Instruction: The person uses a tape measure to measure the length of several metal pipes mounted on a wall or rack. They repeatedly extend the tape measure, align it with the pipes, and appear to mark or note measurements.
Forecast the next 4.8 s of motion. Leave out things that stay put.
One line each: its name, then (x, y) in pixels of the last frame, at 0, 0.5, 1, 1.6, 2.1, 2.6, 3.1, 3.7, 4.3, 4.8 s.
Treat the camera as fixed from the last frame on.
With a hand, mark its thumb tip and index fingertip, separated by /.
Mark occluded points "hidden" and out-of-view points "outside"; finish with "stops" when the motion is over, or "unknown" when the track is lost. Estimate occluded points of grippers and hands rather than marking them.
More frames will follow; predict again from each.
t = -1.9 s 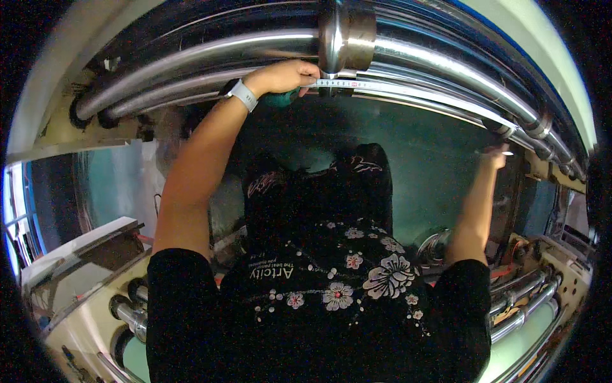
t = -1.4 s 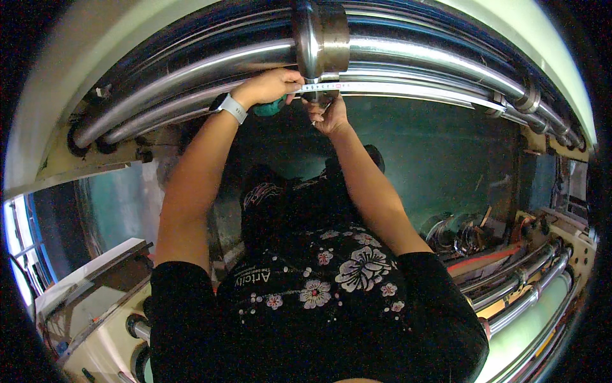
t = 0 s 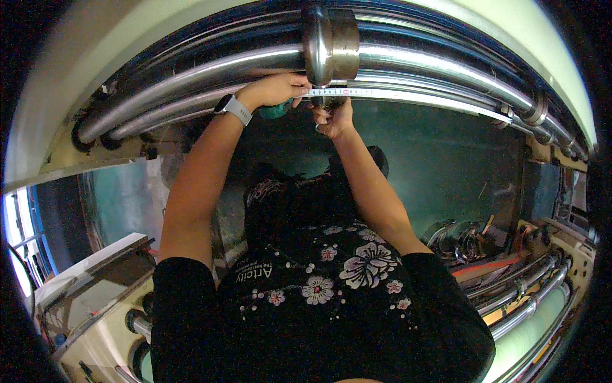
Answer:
silver hex key: (318, 124) (322, 130) (507, 141) (513, 130) stops
left hand: (312, 90)/(299, 102) (307, 91)/(293, 102) (302, 89)/(299, 96) (304, 91)/(297, 99) (305, 90)/(300, 96) (305, 89)/(307, 92) stops
right hand: (341, 91)/(318, 94) (346, 93)/(324, 99) (512, 130)/(509, 133) (515, 120)/(516, 120) (519, 116)/(518, 117) stops

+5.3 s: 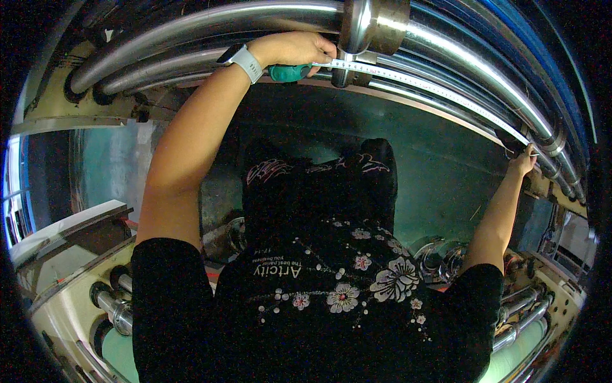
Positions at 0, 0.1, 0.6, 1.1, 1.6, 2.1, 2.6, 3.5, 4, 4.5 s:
green tape measure: (289, 72) (287, 73) (273, 122) (229, 195) (225, 212) (224, 205) (232, 201) (230, 212) (232, 214) (231, 206)
silver hex key: (522, 157) (521, 154) (463, 181) (399, 138) (397, 123) (387, 98) (400, 89) (376, 85) (372, 80) (384, 112)
left hand: (331, 62)/(332, 65) (330, 63)/(328, 68) (290, 119)/(291, 115) (243, 186)/(237, 183) (242, 197)/(228, 181) (235, 187)/(221, 173) (237, 190)/(239, 179) (237, 200)/(227, 185) (240, 200)/(228, 186) (239, 195)/(226, 177)
right hand: (531, 142)/(530, 142) (528, 140)/(528, 141) (465, 163)/(468, 163) (404, 134)/(398, 132) (397, 137)/(394, 130) (408, 111)/(404, 104) (414, 95)/(411, 86) (373, 80)/(361, 74) (378, 84)/(370, 81) (390, 123)/(390, 122)

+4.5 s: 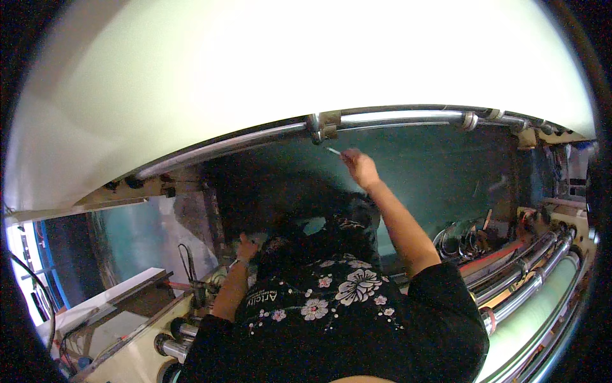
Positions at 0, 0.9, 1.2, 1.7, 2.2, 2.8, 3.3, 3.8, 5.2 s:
green tape measure: (252, 253) (253, 249) (249, 248) (251, 253) (247, 253) (245, 250) (247, 244) (246, 242) (252, 217)
silver hex key: (337, 152) (335, 145) (312, 142) (324, 135) (315, 137) (324, 166) (360, 143) (357, 135) (326, 152)
left hand: (257, 242)/(242, 231) (256, 244)/(250, 240) (253, 242)/(248, 231) (256, 243)/(248, 233) (253, 246)/(252, 233) (254, 241)/(237, 229) (256, 233)/(239, 222) (250, 231)/(246, 220) (263, 212)/(250, 192)
right hand: (344, 159)/(344, 158) (339, 150)/(341, 152) (305, 144)/(295, 146) (327, 138)/(319, 135) (323, 137)/(318, 140) (338, 149)/(336, 155) (339, 148)/(338, 145) (340, 142)/(345, 136) (330, 154)/(335, 159)

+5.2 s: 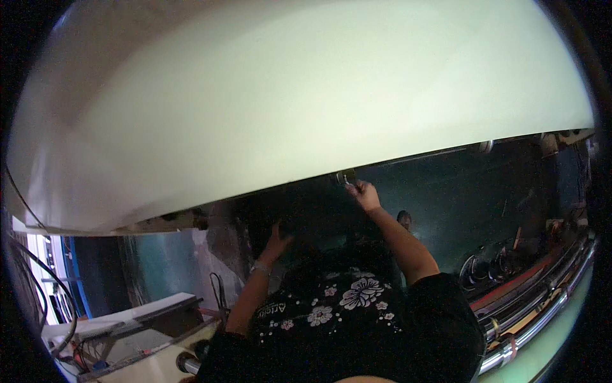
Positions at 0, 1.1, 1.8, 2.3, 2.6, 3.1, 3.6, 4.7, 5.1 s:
green tape measure: (284, 244) (271, 193) (285, 194) (278, 191) (290, 187) (295, 176) (293, 172) (337, 159) (414, 150)
silver hex key: (349, 185) (521, 146) (516, 139) (508, 137) hidden hidden hidden (525, 146) (558, 160)
left hand: (294, 239)/(283, 222) (289, 177)/(286, 180) (305, 171)/(299, 176) (297, 168)/(295, 170) (303, 171)/(301, 173) (303, 162)/(300, 168) (303, 161)/(299, 165) (338, 166)/(335, 167) (418, 164)/(421, 155)
right hand: (352, 187)/(358, 190) (520, 133)/(518, 137) (516, 125)/(515, 129) (517, 122)/(517, 124) (518, 120)/(517, 122) (523, 119)/(524, 117) (522, 117)/(522, 116) (532, 130)/(532, 135) (564, 144)/(563, 148)

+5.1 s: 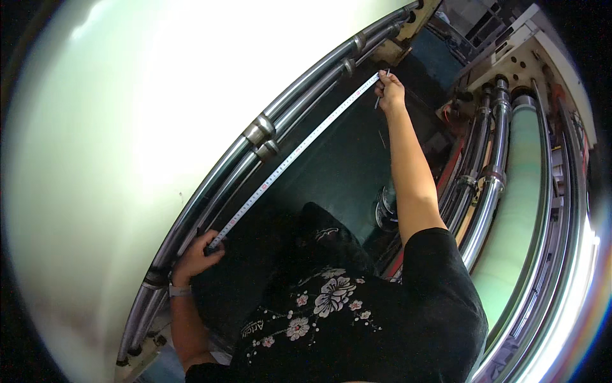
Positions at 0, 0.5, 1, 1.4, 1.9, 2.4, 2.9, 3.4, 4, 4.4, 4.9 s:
green tape measure: (208, 252) (251, 169) (253, 162) (242, 177) (241, 177) (241, 178) (240, 179) (273, 169) (330, 100) (355, 64) (341, 77)
silver hex key: (382, 92) (368, 60) (368, 55) (371, 53) (372, 51) (372, 50) (373, 52) (383, 54) (421, 39) (419, 19) hidden
left hand: (223, 251)/(222, 241) (258, 172)/(250, 158) (255, 137)/(252, 146) (253, 139)/(249, 144) (257, 129)/(254, 136) (257, 129)/(251, 131) (252, 138)/(246, 134) (278, 141)/(276, 141) (339, 82)/(334, 90) (349, 58)/(347, 62) (345, 53)/(334, 52)
right hand: (380, 71)/(382, 75) (363, 43)/(366, 46) (362, 39)/(362, 42) (364, 40)/(366, 40) (366, 38)/(366, 38) (366, 38)/(365, 38) (367, 41)/(364, 39) (377, 42)/(380, 45) (420, 28)/(421, 30) (414, 13)/(417, 14) (402, 19)/(401, 15)

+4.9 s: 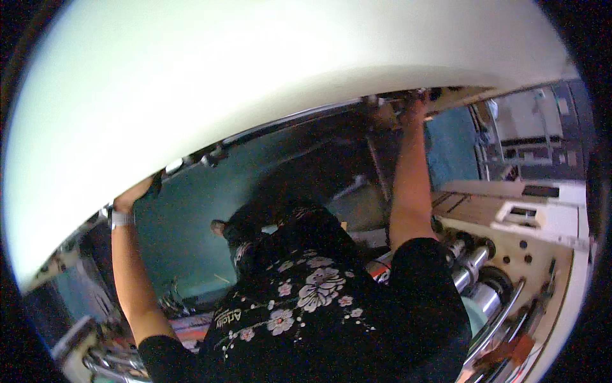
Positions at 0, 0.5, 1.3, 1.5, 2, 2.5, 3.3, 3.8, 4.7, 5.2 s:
green tape measure: (152, 189) (168, 174) (183, 152) (178, 154) (178, 150) (174, 153) (175, 150) (170, 154) (161, 160) (163, 156)
left hand: (162, 160)/(158, 150) (169, 151)/(169, 156) unknown
right hand: (409, 93)/(413, 86) (419, 96)/(423, 87) (437, 86)/(436, 82) (424, 94)/(427, 86) (429, 94)/(432, 84) (423, 94)/(425, 85) (428, 92)/(427, 86) (424, 90)/(422, 87) (418, 95)/(403, 89) (423, 93)/(414, 86)

